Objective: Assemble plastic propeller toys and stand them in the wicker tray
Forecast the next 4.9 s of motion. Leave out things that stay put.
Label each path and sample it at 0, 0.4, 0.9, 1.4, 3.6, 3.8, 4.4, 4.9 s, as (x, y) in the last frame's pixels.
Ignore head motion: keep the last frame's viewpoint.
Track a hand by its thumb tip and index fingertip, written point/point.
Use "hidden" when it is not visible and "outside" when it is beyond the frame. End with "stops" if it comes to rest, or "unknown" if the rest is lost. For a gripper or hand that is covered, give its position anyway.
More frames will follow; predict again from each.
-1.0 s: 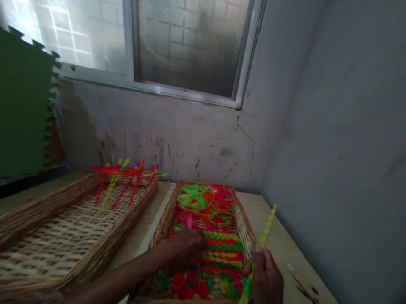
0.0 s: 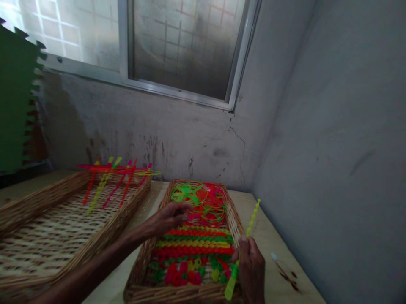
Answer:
yellow spiral stick with green slider: (244, 248) (243, 248) (244, 248) (244, 248) hidden hidden hidden (208, 225)
pink ring propeller: (189, 216) (188, 213) (183, 213) (183, 210) (183, 221) (179, 217) (195, 205) (198, 214)
left hand: (189, 218)/(195, 212) (192, 213)/(194, 208) (188, 221)/(198, 225) (185, 217)/(193, 219) (176, 233)/(179, 232) (174, 233)/(178, 234) (168, 225)/(184, 206) (190, 200)/(193, 202)

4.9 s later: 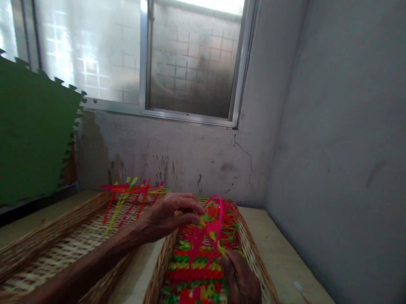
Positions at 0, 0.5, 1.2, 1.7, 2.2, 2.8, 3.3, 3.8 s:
yellow spiral stick with green slider: (219, 243) (201, 235) (202, 219) (205, 222) (213, 237) (207, 236) (218, 253) (213, 234)
pink ring propeller: (208, 231) (198, 217) (201, 205) (203, 217) (215, 230) (207, 240) (218, 269) (214, 251)
left hand: (200, 218)/(204, 219) (199, 196)/(198, 200) (201, 188)/(200, 192) (203, 193)/(203, 197) (216, 211)/(220, 218) (209, 199)/(207, 205) (217, 218)/(215, 225) (210, 199)/(207, 204)
right hand: (225, 261)/(220, 254) (245, 275)/(241, 261) (251, 284)/(243, 270) (246, 278)/(241, 269) (225, 238)/(227, 218) (254, 271)/(247, 268) (256, 271)/(253, 264) (252, 273)/(247, 266)

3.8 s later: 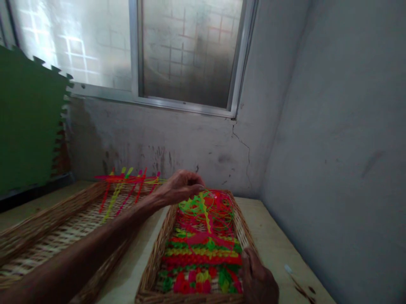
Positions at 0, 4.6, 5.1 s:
yellow spiral stick with green slider: (207, 223) hidden (95, 194)
pink ring propeller: (208, 238) hidden (100, 179)

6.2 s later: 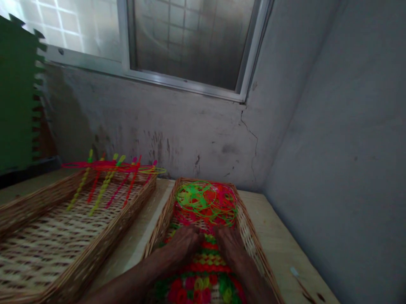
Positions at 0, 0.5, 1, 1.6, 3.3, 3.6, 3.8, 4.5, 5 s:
yellow spiral stick: hidden hidden hidden (216, 206) (152, 233) (233, 230) (253, 238) (256, 240) (257, 240)
right hand: (223, 239)/(213, 232) (224, 242)/(214, 236) (219, 237)/(214, 235) (232, 225)/(226, 226) (184, 259)/(186, 268) (235, 252)/(229, 264) (257, 258)/(249, 268) (260, 260)/(251, 269) (260, 261)/(253, 271)

